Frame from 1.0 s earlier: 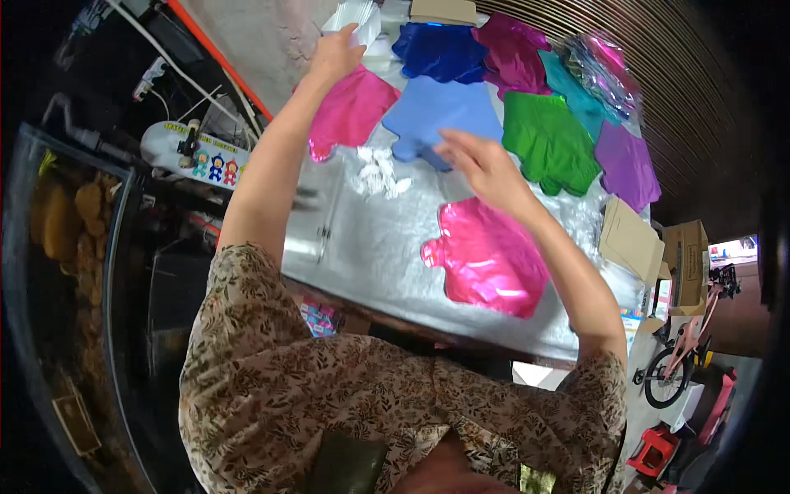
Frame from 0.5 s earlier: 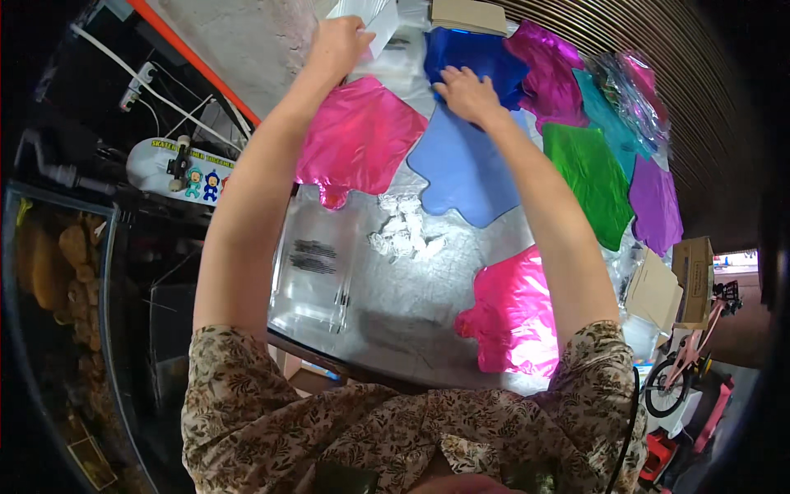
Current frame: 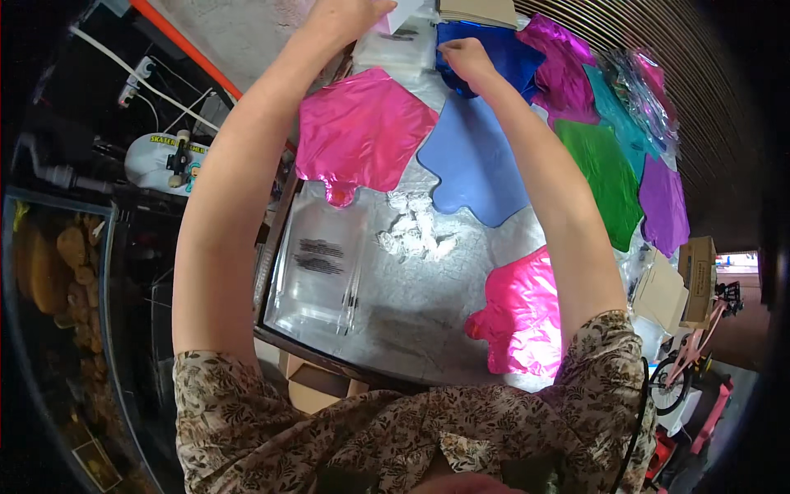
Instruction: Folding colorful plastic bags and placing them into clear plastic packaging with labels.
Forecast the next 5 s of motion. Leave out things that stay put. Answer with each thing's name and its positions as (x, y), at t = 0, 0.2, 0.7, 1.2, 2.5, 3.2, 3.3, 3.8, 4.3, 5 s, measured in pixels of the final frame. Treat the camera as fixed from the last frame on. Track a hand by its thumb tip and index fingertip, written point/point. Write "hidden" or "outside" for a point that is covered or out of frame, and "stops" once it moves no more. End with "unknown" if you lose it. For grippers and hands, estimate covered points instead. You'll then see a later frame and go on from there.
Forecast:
stack of clear plastic bags: (397, 46) (397, 46) (397, 46) (392, 44) (370, 49) (563, 74) (577, 100) (564, 244) (539, 320) (522, 327)
stack of white paper labels: (400, 12) (401, 12) (386, 19) (399, 11) (381, 9) (378, 10) (386, 7) hidden hidden hidden
left hand: (388, 3)/(372, 2) (386, 1)/(370, 1) outside/(363, 1) outside (369, 1)/(354, 1) (394, 36)/(380, 28) (426, 34)/(405, 20) (533, 186)/(546, 191) (519, 298)/(529, 274) (466, 318)/(474, 300)
right hand: (442, 46)/(439, 48) (427, 46)/(427, 51) (415, 31)/(422, 35) (399, 20)/(402, 22) (379, 15)/(386, 20) (579, 98)/(576, 89) (594, 127)/(591, 115) (589, 257)/(587, 230) (576, 320)/(578, 300) (570, 327)/(573, 309)

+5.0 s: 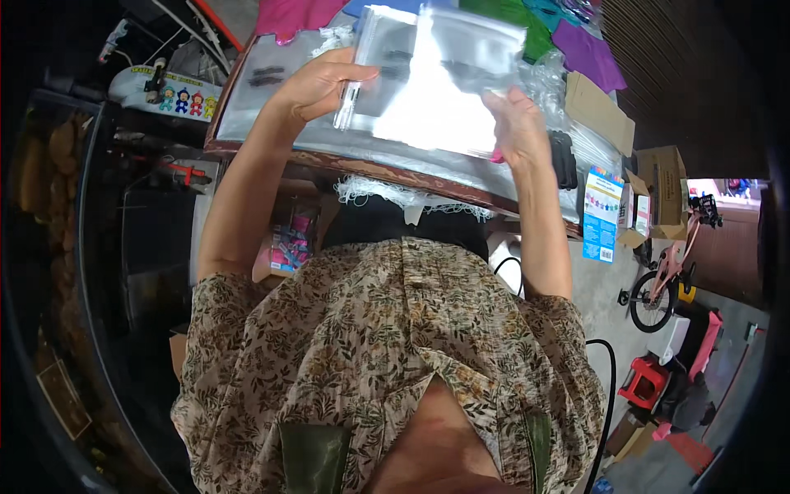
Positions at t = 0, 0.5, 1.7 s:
stack of clear plastic bags: (432, 82) (407, 95) (411, 129)
left hand: (376, 70)/(384, 65) (386, 81)/(403, 75) (400, 100)/(411, 103)
right hand: (488, 95)/(486, 80) (468, 76)/(447, 72) (422, 90)/(401, 77)

